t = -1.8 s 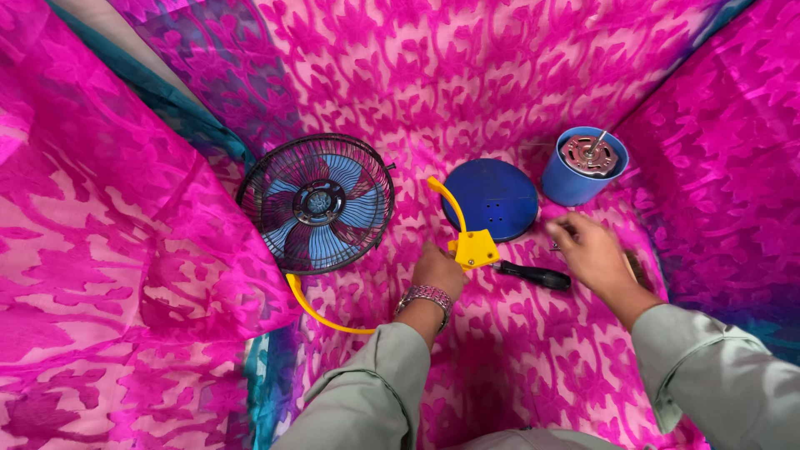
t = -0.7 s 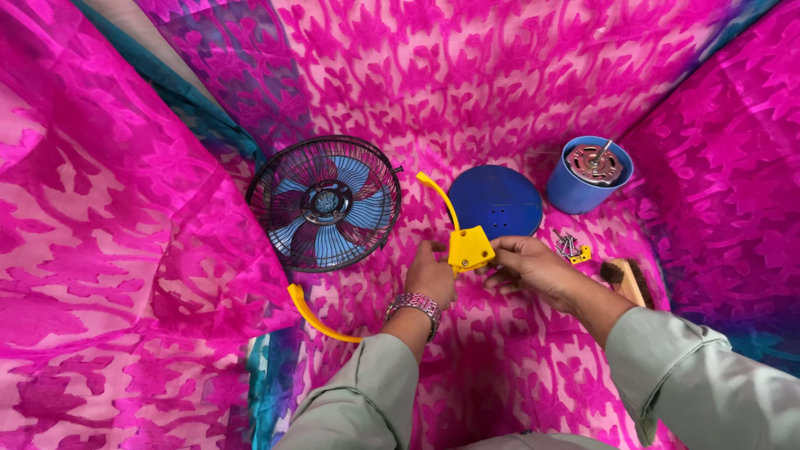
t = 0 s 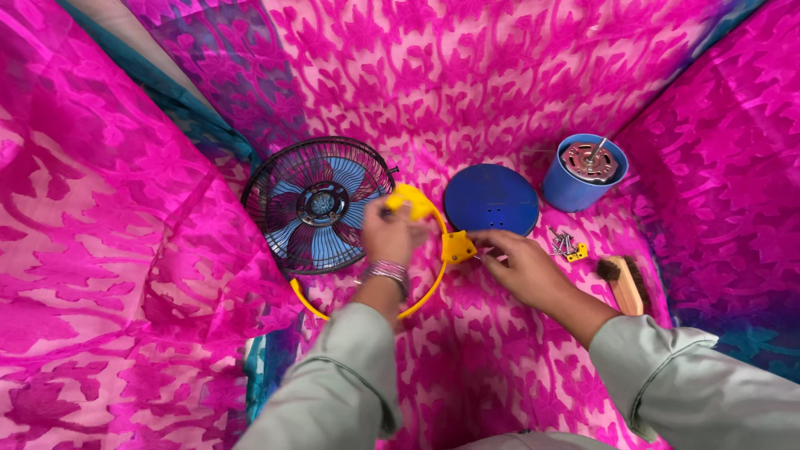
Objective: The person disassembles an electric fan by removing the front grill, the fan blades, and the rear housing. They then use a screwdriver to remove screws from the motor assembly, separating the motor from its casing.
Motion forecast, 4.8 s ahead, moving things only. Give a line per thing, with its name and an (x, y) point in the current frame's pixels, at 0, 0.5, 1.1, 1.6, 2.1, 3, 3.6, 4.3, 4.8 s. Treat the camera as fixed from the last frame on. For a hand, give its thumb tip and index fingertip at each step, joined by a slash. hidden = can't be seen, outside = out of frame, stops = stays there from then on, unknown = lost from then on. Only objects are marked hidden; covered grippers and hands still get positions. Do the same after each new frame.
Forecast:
yellow curved fan support arm: (428, 295) (420, 300) (440, 218) (469, 318) (486, 323) (469, 214) (364, 165) (381, 204) (415, 133)
yellow plastic bracket half: (408, 201) (339, 178) (353, 175) stops
yellow plastic bracket half: (459, 247) (454, 246) (459, 243) (488, 245) (498, 239) (475, 236) hidden hidden hidden
left hand: (407, 204)/(394, 196) (351, 205)/(349, 197) (452, 265)/(439, 255) (495, 268)/(483, 249) (503, 269)/(495, 254) (479, 247)/(460, 233) (368, 196)/(348, 184) (334, 140)/(343, 156) (362, 135)/(337, 128)
right hand: (486, 258)/(470, 234) (475, 261)/(472, 241) (465, 257)/(460, 227) (492, 207)/(481, 227) (505, 206)/(505, 230) (494, 230)/(479, 236) (497, 277)/(483, 269) (427, 278)/(410, 293) (481, 215)/(478, 209)

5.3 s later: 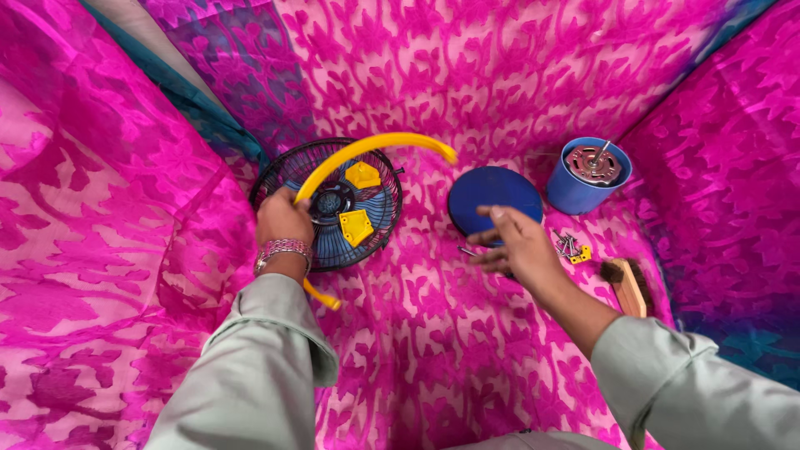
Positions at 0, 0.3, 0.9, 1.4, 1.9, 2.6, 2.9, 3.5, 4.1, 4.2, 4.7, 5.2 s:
yellow curved fan support arm: (319, 175) (280, 182) (281, 172) stops
light blue motor housing: (582, 186) (582, 186) (582, 186) (564, 180) (560, 176) (440, 290) (443, 281) (451, 269) stops
metal fan motor: (592, 164) (592, 164) (592, 164) (572, 162) (581, 158) (444, 278) (445, 275) (452, 268) stops
left hand: (307, 198)/(296, 195) (273, 209)/(264, 205) (430, 301)/(440, 283) (428, 340)/(420, 293) (432, 342)/(417, 294) (440, 275)/(428, 246) (459, 310)/(424, 239) (477, 311)/(433, 211) stops
right hand: (500, 210)/(482, 212) (540, 262)/(528, 259) (553, 255)/(548, 248) (551, 183)/(582, 144) (558, 184)/(602, 134) (456, 308)/(458, 252) (460, 271)/(461, 252) (469, 299)/(457, 239) (469, 295)/(457, 241) (465, 281)/(456, 246) (466, 269)/(469, 256) (467, 266)/(471, 256)

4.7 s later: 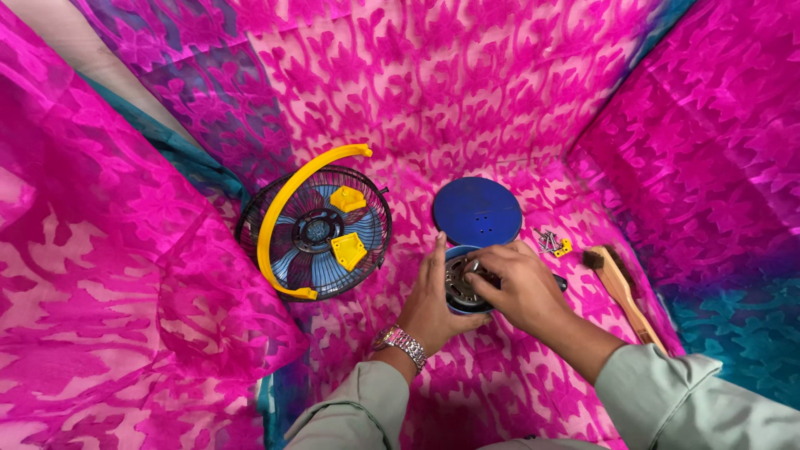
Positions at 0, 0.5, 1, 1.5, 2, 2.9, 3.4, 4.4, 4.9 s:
light blue motor housing: (468, 283) (468, 282) (467, 281) (470, 280) (470, 278) (432, 237) (521, 177) (561, 178) (561, 178)
metal fan motor: (466, 283) (468, 282) (467, 280) (472, 276) (507, 243) (487, 295) (496, 295) (487, 290) (482, 293)
left hand: (488, 320)/(435, 231) (490, 321)/(435, 231) (490, 322)/(436, 232) (491, 318)/(441, 240) (489, 317)/(442, 244) (452, 244)/(381, 216) (473, 244)/(461, 240) (480, 313)/(448, 266) (470, 313)/(453, 277)
right hand: (473, 282)/(474, 268) (474, 278)/(477, 268) (474, 275)/(476, 269) (485, 268)/(482, 257) (542, 214)/(531, 215) (499, 283)/(495, 257) (546, 169)/(565, 140) (527, 187)/(515, 190) (493, 270)/(495, 268)

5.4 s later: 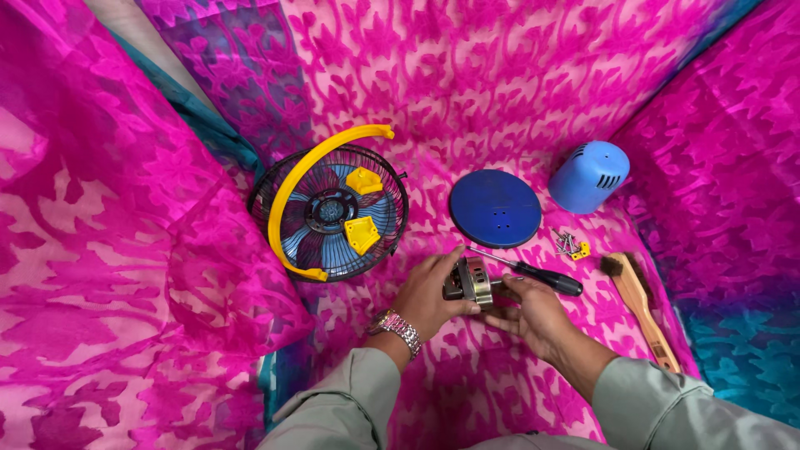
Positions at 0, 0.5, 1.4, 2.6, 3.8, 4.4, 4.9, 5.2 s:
black-handled screwdriver: (528, 270) (520, 265) (549, 248) (535, 249) (533, 252) (537, 253) (534, 245) (533, 248)
left hand: (477, 312)/(461, 245) (447, 268)/(441, 259) (450, 267)/(445, 263) (452, 270)/(446, 267) stops
right hand: (510, 276)/(498, 282) (549, 266)/(565, 261) (585, 224)/(571, 235) (581, 224)/(576, 226) (578, 222)/(573, 215) (593, 233)/(582, 222) (580, 222)/(574, 215) (578, 216)/(557, 229)

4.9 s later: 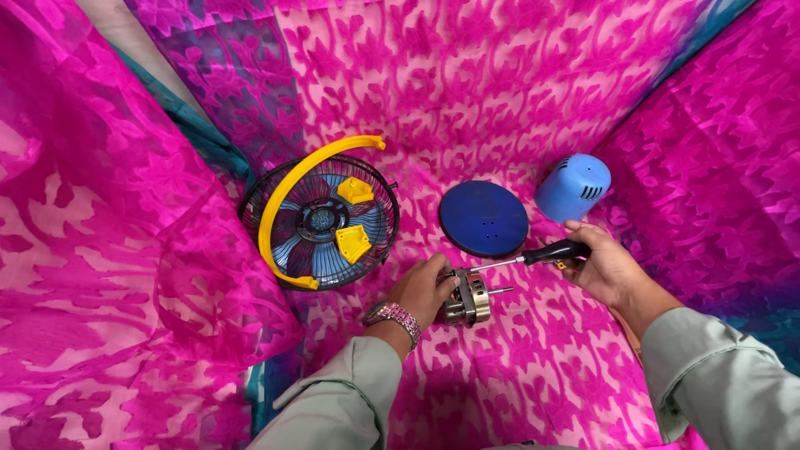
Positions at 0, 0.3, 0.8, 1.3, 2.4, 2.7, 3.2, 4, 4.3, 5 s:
black-handled screwdriver: (531, 256) (530, 259) (531, 263) (530, 256) (527, 263) (519, 255) (521, 256) (530, 258) (528, 264) (527, 272)
right hand: (576, 235)/(570, 228) (574, 228)/(553, 241) (577, 237)/(560, 246) (577, 227)/(558, 229) (578, 235)/(555, 245) (563, 237)/(552, 222) (560, 229)/(549, 239) (579, 232)/(560, 225) (578, 243)/(564, 230) (579, 253)/(557, 258)

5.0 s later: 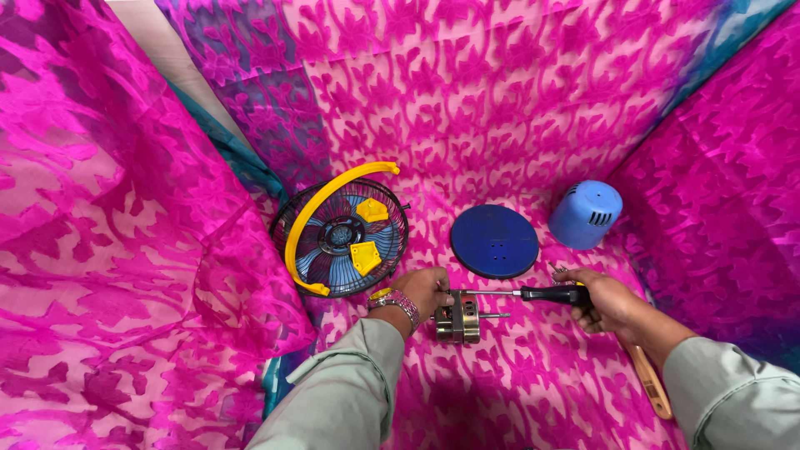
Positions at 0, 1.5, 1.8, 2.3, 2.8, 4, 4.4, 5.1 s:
black-handled screwdriver: (528, 294) (523, 280) stops
right hand: (576, 277)/(557, 281) (576, 263)/(563, 235) (570, 253)/(559, 251) (572, 243)/(554, 245) (568, 264)/(555, 243) (575, 249)/(558, 247) (573, 251)/(559, 253) (565, 247)/(567, 274)

